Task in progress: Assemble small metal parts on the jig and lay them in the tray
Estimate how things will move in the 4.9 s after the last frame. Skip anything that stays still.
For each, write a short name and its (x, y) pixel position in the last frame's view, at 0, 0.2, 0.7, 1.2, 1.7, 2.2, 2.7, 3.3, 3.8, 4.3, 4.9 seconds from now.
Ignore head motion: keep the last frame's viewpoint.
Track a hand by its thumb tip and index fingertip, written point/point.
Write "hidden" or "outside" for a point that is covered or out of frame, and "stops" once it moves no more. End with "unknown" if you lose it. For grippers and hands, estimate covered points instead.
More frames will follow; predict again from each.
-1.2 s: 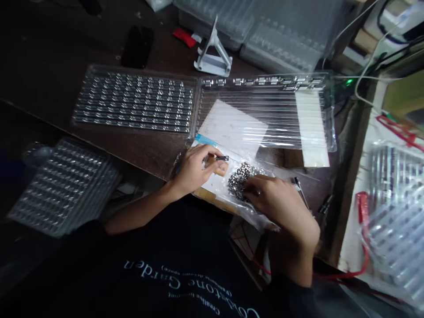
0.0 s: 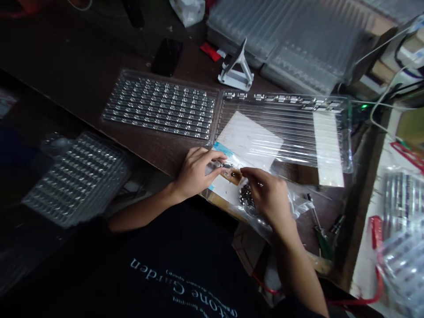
small silver metal clasp: (227, 165) (221, 160) (207, 90) hidden hidden hidden hidden hidden hidden hidden hidden
small silver metal clasp: hidden hidden hidden hidden (294, 98) (304, 124) (234, 173) (227, 167) (222, 167) (238, 170) (238, 178)
left hand: (227, 167)/(225, 160) (220, 163)/(220, 157) (206, 89)/(207, 87) (206, 90)/(206, 92) (288, 104)/(293, 99) (295, 125)/(302, 125) (234, 174)/(234, 173) (225, 166)/(225, 167) (221, 168)/(223, 166) (236, 173)/(236, 172) (239, 177)/(237, 177)
right hand: (247, 174)/(239, 172) (239, 175)/(231, 174) (241, 180)/(229, 176) (259, 187)/(247, 186) (264, 197)/(258, 201) (269, 187)/(257, 186) (262, 182)/(250, 180) (237, 178)/(229, 174) (235, 177)/(228, 172) (248, 189)/(244, 186) (265, 191)/(251, 188)

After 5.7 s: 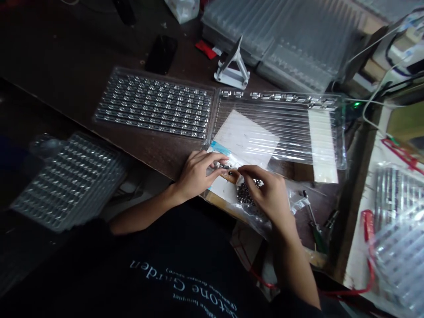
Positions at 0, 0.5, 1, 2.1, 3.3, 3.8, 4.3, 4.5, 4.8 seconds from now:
small silver metal clasp: (226, 165) (206, 135) (208, 89) hidden hidden hidden hidden hidden hidden
small silver metal clasp: hidden hidden hidden (322, 98) (228, 175) (222, 167) (237, 177) stops
left hand: (226, 170)/(226, 160) (206, 138)/(208, 130) (209, 90)/(211, 89) (315, 105)/(317, 101) (228, 173)/(229, 173) (221, 167)/(223, 167) (238, 177)/(238, 176) stops
right hand: (244, 174)/(237, 171) (236, 178)/(224, 173) (247, 177)/(239, 165) (250, 199)/(247, 189) (248, 182)/(238, 179) (230, 178)/(224, 173) (245, 194)/(243, 191) (245, 194)/(243, 197) (243, 194)/(240, 188)

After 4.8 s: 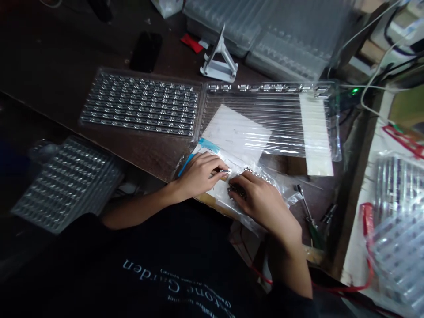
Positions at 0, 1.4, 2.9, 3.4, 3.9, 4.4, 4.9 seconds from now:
small silver metal clasp: (227, 171) (216, 164) (193, 86) hidden hidden hidden hidden
small silver metal clasp: hidden hidden hidden (330, 90) (285, 128) (219, 168) (218, 171)
left hand: (225, 173)/(224, 173) (217, 167)/(216, 159) (190, 86)/(191, 86) (321, 93)/(323, 89) (283, 129)/(292, 129) (217, 168)/(220, 167) (218, 171)/(220, 170)
right hand: (233, 191)/(231, 185) (235, 178)/(229, 178) (244, 194)/(238, 188) (245, 188)/(235, 189) (245, 182)/(234, 182) (240, 177)/(230, 175) (231, 173)/(225, 171)

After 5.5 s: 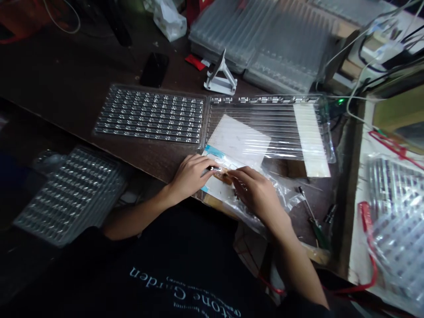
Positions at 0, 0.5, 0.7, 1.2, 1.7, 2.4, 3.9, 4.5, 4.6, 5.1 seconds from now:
small silver metal clasp: (215, 169) (233, 177) (231, 177) (232, 175) (230, 169) (231, 174) (219, 160) (205, 98) (201, 97) hidden
left hand: (216, 170)/(219, 168) (233, 177)/(234, 176) (233, 177)/(232, 176) (232, 177)/(230, 176) (229, 170)/(229, 169) (227, 173)/(229, 166) (218, 164)/(219, 160) (202, 99)/(203, 96) (200, 100)/(202, 98) (199, 94)/(199, 95)
right hand: (235, 180)/(226, 176) (245, 197)/(243, 199) (247, 196)/(242, 197) (252, 191)/(238, 191) (240, 190)/(239, 189) (246, 190)/(243, 190) (230, 179)/(223, 176) (238, 177)/(230, 171) (237, 179)/(229, 174) (238, 182)/(229, 180)

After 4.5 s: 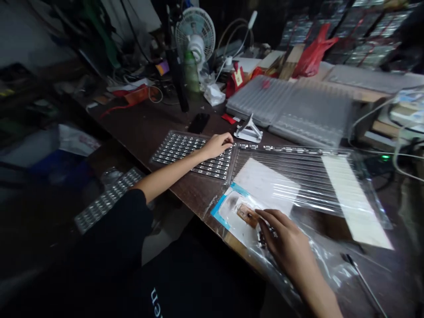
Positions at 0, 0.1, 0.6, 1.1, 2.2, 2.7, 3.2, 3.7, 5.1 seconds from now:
small silver metal clasp: (242, 147) (242, 147) (242, 147) (246, 145) (246, 203) (248, 213) (244, 205) (246, 207) (255, 216)
left hand: (230, 144)/(232, 143) (229, 145)/(230, 143) (228, 140)/(228, 141) (242, 145)/(242, 142) (245, 202)/(250, 204) (248, 216)/(251, 215) (245, 207)/(246, 207) (246, 210)/(246, 208) (257, 220)/(256, 218)
right hand: (260, 219)/(253, 211) (260, 221)/(252, 214) (262, 225)/(252, 221) (273, 239)/(270, 244) (271, 223)/(259, 217) (264, 223)/(255, 218) (255, 217)/(247, 213) (265, 223)/(261, 223) (277, 220)/(270, 217)

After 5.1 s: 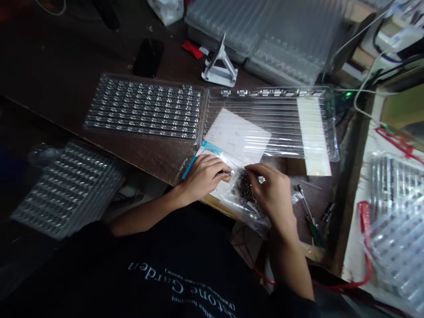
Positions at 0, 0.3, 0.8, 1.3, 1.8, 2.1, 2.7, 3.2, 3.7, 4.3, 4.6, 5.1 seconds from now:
small silver metal clasp: (229, 173) (220, 168) (193, 90) hidden hidden hidden hidden hidden hidden hidden hidden hidden
small silver metal clasp: (226, 93) (226, 93) (226, 93) (226, 93) (227, 90) (228, 90) (222, 169) (222, 173) (212, 166) (231, 174) stops
left hand: (231, 174)/(230, 173) (222, 169)/(222, 159) (193, 93)/(195, 89) (188, 84)/(190, 86) (226, 94)/(227, 93) (225, 95)/(229, 91) (223, 170)/(224, 168) (222, 173)/(227, 169) (211, 169)/(214, 165) (231, 176)/(230, 174) stops
right hand: (250, 171)/(243, 170) (226, 175)/(221, 174) (234, 175)/(223, 166) (239, 187)/(236, 182) (240, 185)/(235, 185) (238, 186)/(235, 189) (242, 184)/(235, 183) (243, 172)/(233, 169) (226, 176)/(211, 173) (236, 184)/(237, 185) (247, 178)/(241, 177) (246, 173)/(240, 171)

